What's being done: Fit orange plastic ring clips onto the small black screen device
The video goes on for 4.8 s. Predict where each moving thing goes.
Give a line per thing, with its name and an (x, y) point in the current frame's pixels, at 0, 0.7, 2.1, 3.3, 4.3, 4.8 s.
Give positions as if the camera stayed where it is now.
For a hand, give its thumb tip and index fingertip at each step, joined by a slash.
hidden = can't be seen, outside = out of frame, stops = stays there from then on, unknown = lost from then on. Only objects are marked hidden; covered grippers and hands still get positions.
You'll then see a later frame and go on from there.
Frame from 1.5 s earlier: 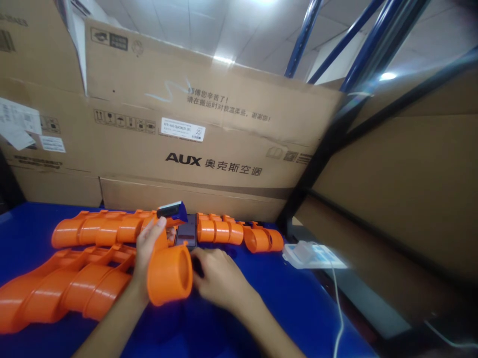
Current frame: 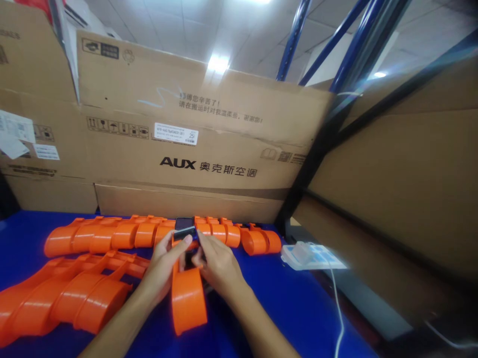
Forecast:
orange plastic ring clip: (187, 294) (190, 301) (185, 300) (189, 309) (180, 269) (211, 258)
left hand: (191, 235)/(187, 238) (191, 237)/(191, 244) (187, 234)/(189, 241) (198, 247)/(197, 243) (162, 220)/(173, 227) (184, 232)/(182, 228)
right hand: (202, 249)/(195, 226) (202, 250)/(198, 239) (212, 242)/(205, 232) (202, 241)/(199, 239) (209, 265)/(203, 248) (205, 261)/(200, 238)

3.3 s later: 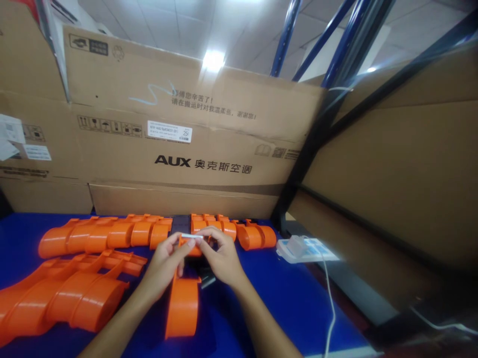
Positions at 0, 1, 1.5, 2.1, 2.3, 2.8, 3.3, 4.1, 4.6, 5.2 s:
orange plastic ring clip: (182, 301) (175, 264) (207, 252) (259, 283) (258, 284) (254, 284) stops
orange plastic ring clip: (249, 237) (249, 237) (249, 237) (249, 237) (249, 237) (245, 235) (250, 213) (186, 279) (188, 283) (183, 280)
left hand: (194, 243)/(193, 240) (157, 218)/(169, 224) (180, 229)/(178, 225) (174, 230)/(179, 224) (174, 230)/(178, 225) (168, 226)/(173, 222) (174, 228)/(178, 223) (179, 229)/(179, 224) (185, 234)/(182, 223) (177, 231)/(178, 224)
right hand: (198, 237)/(196, 235) (205, 261)/(199, 244) (201, 257)/(196, 234) (255, 266)/(260, 274) (247, 261)/(254, 264) (246, 231)/(252, 224) (249, 214)/(256, 203) (198, 232)/(196, 237) (200, 242)/(202, 253) (196, 240)/(199, 251)

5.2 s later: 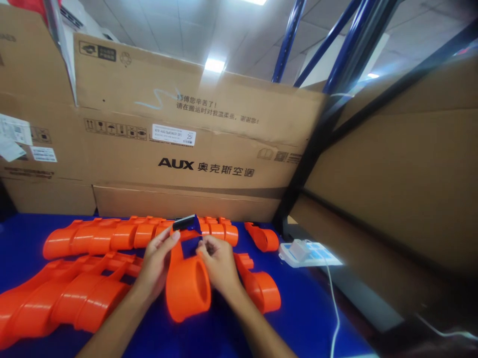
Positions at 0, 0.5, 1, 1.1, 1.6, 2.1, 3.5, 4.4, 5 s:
orange plastic ring clip: (187, 283) (139, 276) (161, 284) (168, 284) (181, 289) (183, 298) (175, 301) (178, 302) (171, 295)
left hand: (181, 234)/(182, 227) (140, 221)/(146, 226) (163, 226)/(165, 226) (169, 227)/(169, 225) (182, 235)/(182, 226) (189, 239)/(188, 237) (187, 236)/(189, 239) (189, 234)/(191, 238) (177, 227)/(179, 243)
right hand: (199, 244)/(202, 254) (190, 262)/(194, 269) (184, 269)/(194, 271) (187, 263)/(196, 268) (196, 240)/(196, 222) (198, 246)/(193, 232) (219, 246)/(223, 253) (205, 247)/(198, 236) (212, 258)/(202, 253)

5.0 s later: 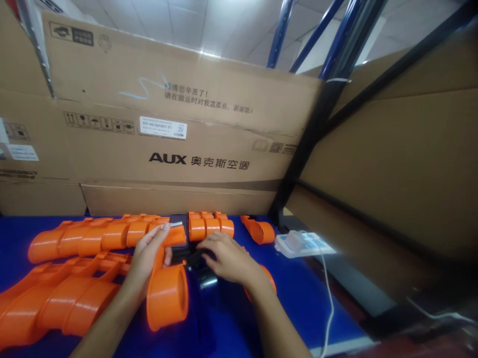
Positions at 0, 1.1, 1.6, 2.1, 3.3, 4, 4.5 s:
orange plastic ring clip: (167, 291) (174, 298) (131, 274) (162, 263) (241, 233) stops
orange plastic ring clip: (260, 232) (260, 232) (260, 232) (260, 232) (253, 221) (262, 217) (188, 259)
left hand: (170, 223)/(173, 239) (183, 232)/(182, 231) (133, 211)/(145, 218) (136, 214)/(148, 214) (165, 225)/(169, 225) (176, 230)/(181, 234) (170, 224)/(175, 224)
right hand: (207, 252)/(197, 248) (202, 229)/(200, 231) (189, 245)/(186, 247) (184, 252)/(179, 234) (251, 216)/(256, 214) (262, 209)/(271, 207) (186, 268)/(192, 243)

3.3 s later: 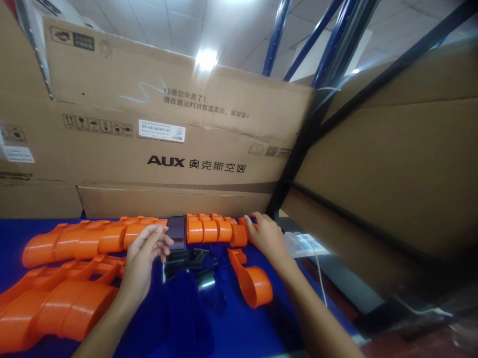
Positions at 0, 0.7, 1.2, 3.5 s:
orange plastic ring clip: (249, 223) (258, 219) (186, 261) (140, 275)
left hand: (163, 228)/(166, 228) (174, 232)/(178, 236) (168, 227)/(173, 226) (133, 219)/(137, 225)
right hand: (247, 218)/(252, 216) (258, 212)/(266, 209) (183, 270)/(189, 245) (158, 256)/(154, 256)

